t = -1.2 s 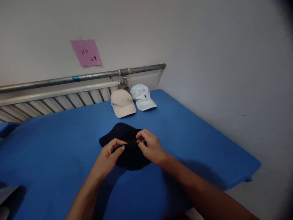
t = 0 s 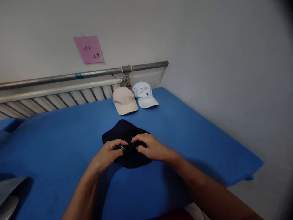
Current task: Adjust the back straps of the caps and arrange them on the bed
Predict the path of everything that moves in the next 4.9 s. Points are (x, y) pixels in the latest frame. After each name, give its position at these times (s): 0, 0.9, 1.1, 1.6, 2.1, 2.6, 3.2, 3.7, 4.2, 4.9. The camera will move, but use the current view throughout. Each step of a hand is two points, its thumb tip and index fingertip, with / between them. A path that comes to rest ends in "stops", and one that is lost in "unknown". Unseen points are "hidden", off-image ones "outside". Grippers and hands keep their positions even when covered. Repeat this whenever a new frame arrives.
navy baseball cap: (128, 142) (131, 148) (125, 153) outside outside outside stops
beige baseball cap: (125, 100) (125, 100) (125, 100) (125, 100) (125, 100) (125, 100) (122, 103) (135, 115) (122, 142) (126, 133)
left hand: (129, 148)/(129, 147) (98, 143)/(107, 133) (103, 143)/(110, 137) (18, 168)/(14, 166) outside/(1, 188) (115, 126)/(118, 125) (118, 115)/(117, 114) (115, 132)/(113, 127) (98, 140)/(109, 134) (126, 147)/(125, 148)
right hand: (137, 147)/(130, 144) (152, 124)/(150, 124) (155, 120)/(154, 119) unknown

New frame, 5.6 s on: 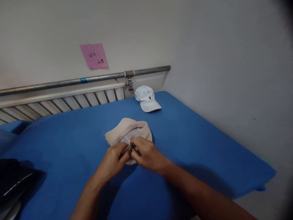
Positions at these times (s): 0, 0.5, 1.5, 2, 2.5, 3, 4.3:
beige baseball cap: (129, 137) (128, 140) (125, 139) (126, 142) (128, 142) (133, 142) outside
left hand: (130, 150)/(128, 156) (129, 150)/(131, 151) (128, 153)/(133, 140) (128, 154)/(133, 144) (129, 153)/(129, 149) (110, 142)/(114, 133) (8, 165)/(11, 163)
right hand: (135, 149)/(131, 148) (139, 143)/(133, 140) (133, 152)/(128, 151) (137, 149)/(136, 150) (135, 151)/(129, 152) (150, 129)/(149, 130) (159, 119)/(158, 121)

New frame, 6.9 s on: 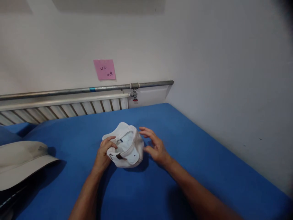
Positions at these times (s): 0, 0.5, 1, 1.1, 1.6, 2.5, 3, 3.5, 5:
white cap with small dark logo: (125, 145) (130, 147) (128, 146) (128, 146) (129, 146) (130, 150) (133, 150) (136, 148) (39, 144)
left hand: (117, 148)/(117, 148) (125, 161)/(128, 154) (127, 158)/(130, 151) (127, 158)/(131, 151) (129, 161)/(135, 154) (128, 156)/(131, 152) (116, 147)/(122, 142) (112, 147)/(117, 145) (31, 151)/(33, 152)
right hand: (146, 147)/(139, 134) (144, 144)/(140, 142) (136, 152)/(131, 149) (135, 152)/(131, 150) (137, 155)/(132, 155) (136, 150)/(135, 153) (152, 131)/(151, 133) (162, 125)/(164, 127) (161, 127)/(160, 127)

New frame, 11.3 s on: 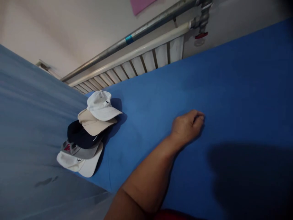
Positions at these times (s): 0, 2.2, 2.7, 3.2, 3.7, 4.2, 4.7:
left hand: (203, 117)/(205, 116) (201, 118)/(205, 118) (200, 118)/(204, 119) (186, 115)/(190, 115) (150, 104)/(166, 117) unknown

